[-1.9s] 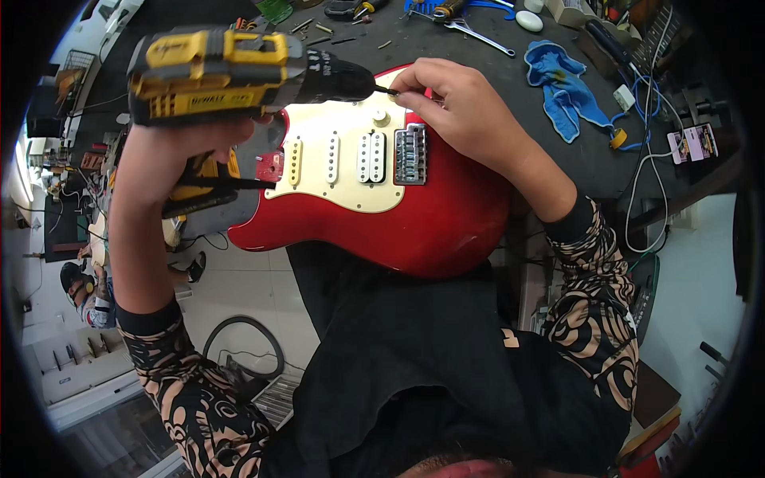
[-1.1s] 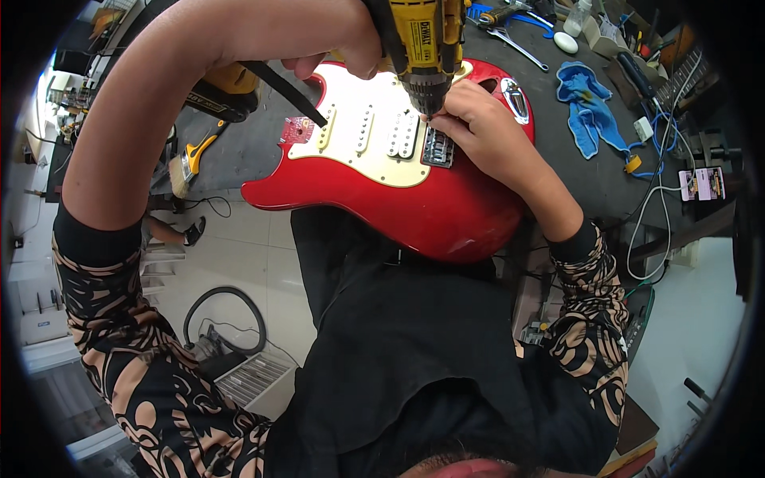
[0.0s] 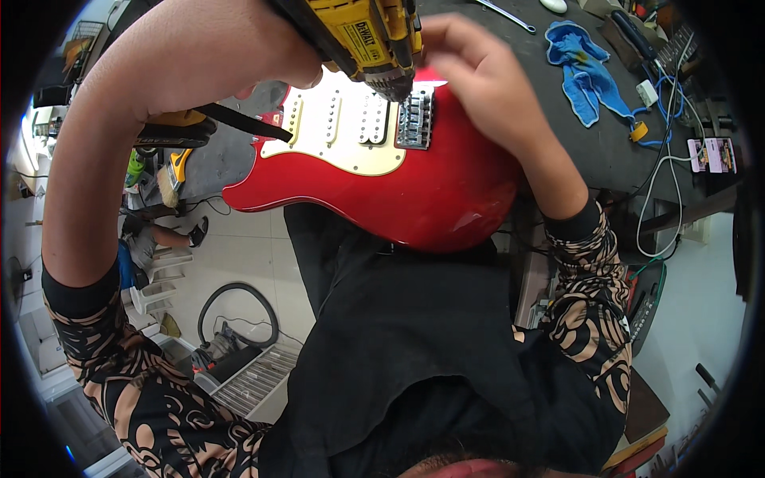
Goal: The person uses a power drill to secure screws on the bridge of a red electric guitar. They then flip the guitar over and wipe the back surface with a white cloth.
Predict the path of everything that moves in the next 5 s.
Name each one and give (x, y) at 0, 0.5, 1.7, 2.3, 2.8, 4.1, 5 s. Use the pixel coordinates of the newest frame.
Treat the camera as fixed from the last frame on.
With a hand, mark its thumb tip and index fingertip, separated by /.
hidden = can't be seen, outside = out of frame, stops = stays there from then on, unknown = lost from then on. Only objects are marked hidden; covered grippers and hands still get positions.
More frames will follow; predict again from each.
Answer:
yellow and black cordless drill: (362, 33) (340, 26) (335, 45) (358, 39) (148, 29) (180, 120) (176, 127)
small metal screw: hidden hidden hidden hidden hidden (379, 47) (411, 40)
left hand: (326, 83)/(366, 35) (315, 84)/(354, 36) (312, 102)/(341, 63) (319, 103)/(360, 49) (159, 71)/(169, 52) (208, 172)/(199, 137) (196, 169)/(194, 132)
right hand: (423, 53)/(407, 40) (355, 5)/outside (363, 19)/outside (383, 5)/outside (369, 16)/(357, 11) (400, 40)/(382, 41) (429, 39)/(402, 28)

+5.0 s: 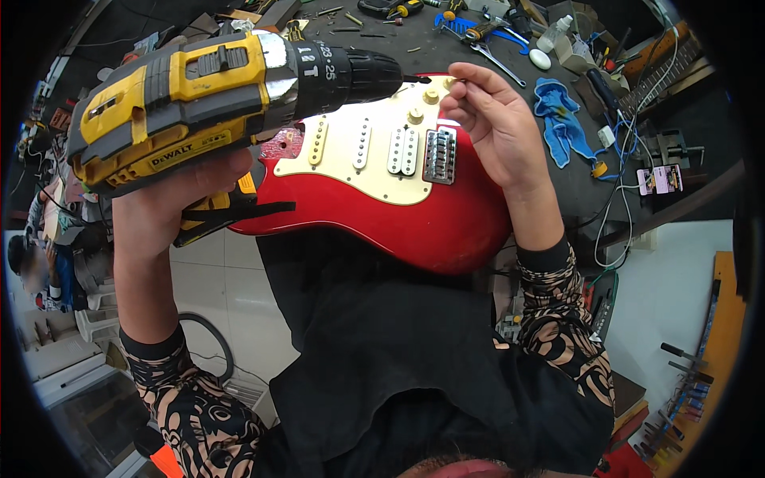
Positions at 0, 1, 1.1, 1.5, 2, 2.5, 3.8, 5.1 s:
yellow and black cordless drill: (203, 108) (251, 136) (253, 135) (242, 134) (245, 137) (277, 112) (479, 93) (481, 102)
small metal screw: (458, 81) (467, 120) (467, 121) (470, 122) (473, 129) (459, 131) hidden hidden
left hand: (221, 164)/(221, 120) (272, 202)/(266, 139) (273, 202)/(266, 138) (261, 216)/(255, 139) (266, 217)/(260, 140) (287, 196)/(292, 132) (438, 116)/(483, 94) (336, 105)/(359, 75)
right hand: (473, 85)/(453, 69) (472, 121)/(463, 111) (472, 122)/(463, 111) (476, 124)/(467, 113) (481, 130)/(469, 119) (467, 136)/(462, 125) (562, 57)/outside (545, 103)/(493, 22)

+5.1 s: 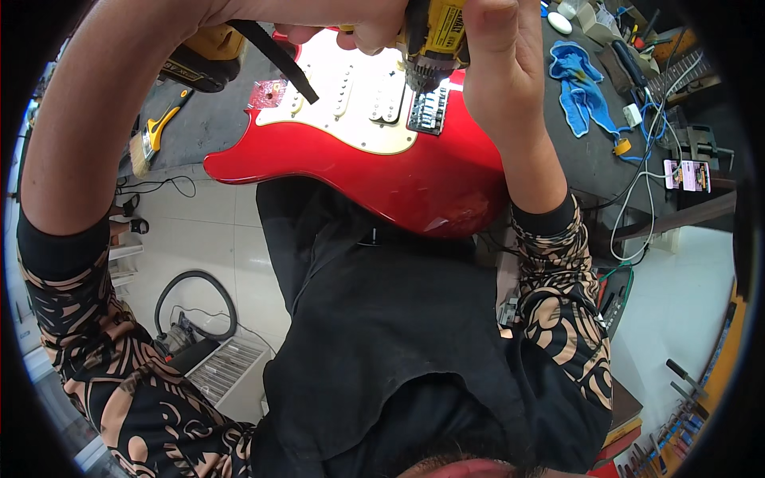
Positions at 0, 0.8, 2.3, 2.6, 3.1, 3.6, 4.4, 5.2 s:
yellow and black cordless drill: (436, 30) outside (210, 11) (203, 23) outside outside (447, 10) (442, 23)
small metal screw: hidden hidden (443, 49) (436, 56) (417, 83) (421, 91) hidden hidden
left hand: (279, 49)/(312, 19) outside (224, 79)/(221, 34) (208, 93)/(204, 60) (279, 37)/(297, 1) (333, 31)/(366, 1) (363, 62)/(434, 21) (371, 64)/(443, 27)
right hand: (496, 11)/outside outside (440, 60)/(439, 46) (440, 66)/(438, 52) (420, 93)/(425, 82) (425, 97)/(441, 90) unknown

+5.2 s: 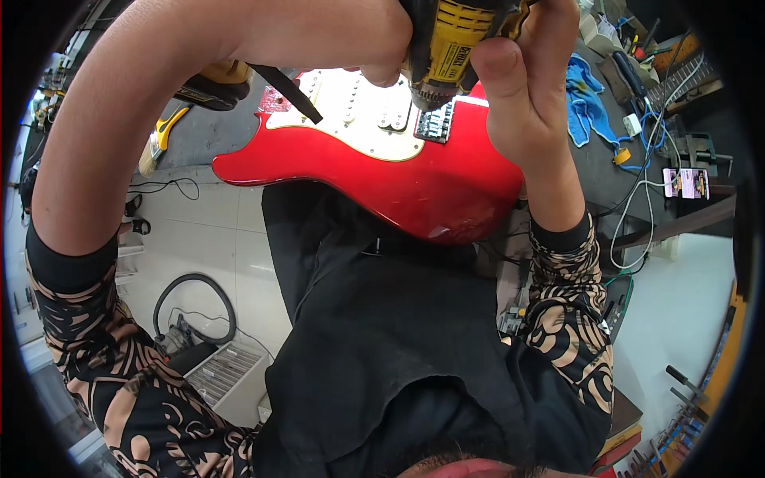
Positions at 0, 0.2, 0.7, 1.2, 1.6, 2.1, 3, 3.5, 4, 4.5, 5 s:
yellow and black cordless drill: (452, 42) (464, 45) (459, 45) (455, 47) outside (132, 101) (134, 96) (126, 93) (119, 93) (199, 121) (195, 111)
small metal screw: hidden hidden hidden hidden hidden hidden hidden hidden outside (436, 57) (432, 64)
left hand: (387, 78)/(452, 45) (389, 84)/(459, 44) (389, 82)/(434, 54) (388, 89)/(425, 54) (281, 20)/outside (149, 112)/(143, 105) (155, 85)/(152, 75) (149, 77)/(151, 71) (143, 96)/(152, 64) (221, 164)/(212, 105) (221, 155)/(217, 107)
right hand: (493, 52)/outside (499, 54)/outside (502, 54)/outside (494, 72)/outside outside (433, 14)/(426, 6) outside outside outside (444, 57)/(426, 50) (442, 68)/(426, 60)

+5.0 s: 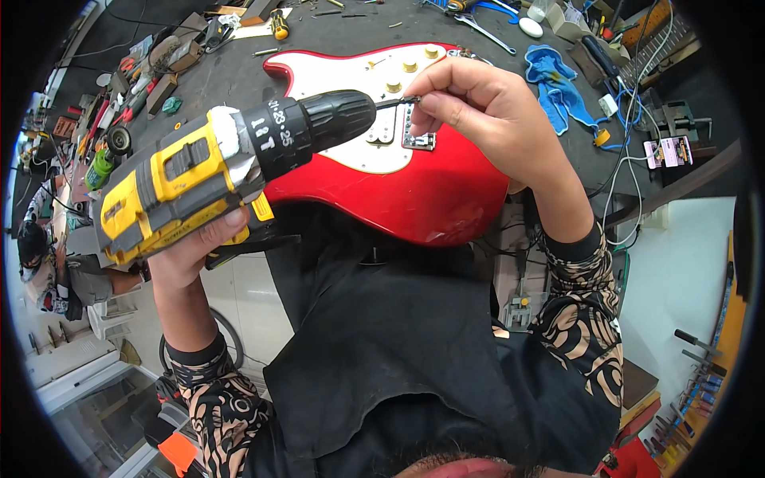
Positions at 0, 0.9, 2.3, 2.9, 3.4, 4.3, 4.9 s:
yellow and black cordless drill: (197, 177) (430, 26) (449, 76) (458, 87) (453, 95) (133, 59) (192, 86)
left hand: (234, 216)/(217, 168) (368, 43)/(363, 20) (370, 116)/(430, 66) (393, 124)/(449, 64) (393, 112)/(426, 59) (138, 103)/(137, 82) (174, 126)/(190, 70)
right hand: (425, 102)/(409, 96) (422, 112)/(424, 104) (465, 54)/outside (482, 67)/outside (483, 66)/outside (439, 150)/(438, 107) (433, 158)/(428, 119)

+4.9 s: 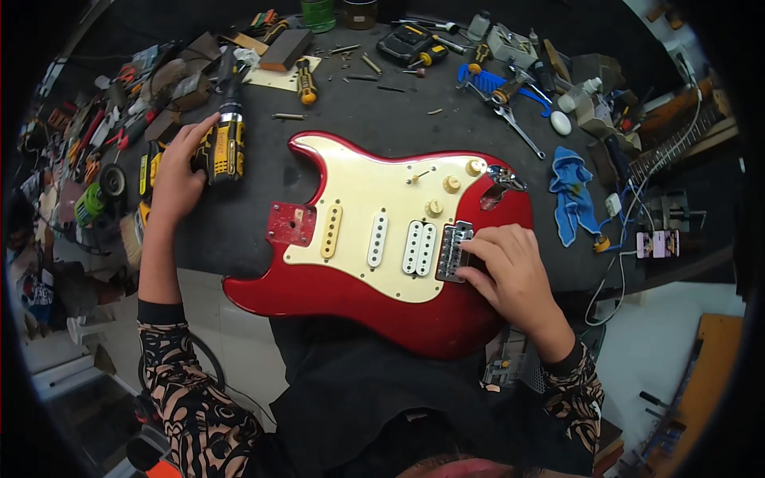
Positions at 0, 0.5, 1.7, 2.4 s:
yellow and black handled screwdriver: (306, 82) (306, 82) (280, 17) (472, 226)
left hand: (192, 174)/(217, 114) (198, 157)/(223, 110) (273, 38)/(284, 11) (591, 188)/(578, 111)
right hand: (464, 274)/(470, 244) (475, 251)/(494, 269) (541, 241)/(538, 238) (467, 217)/(456, 201)

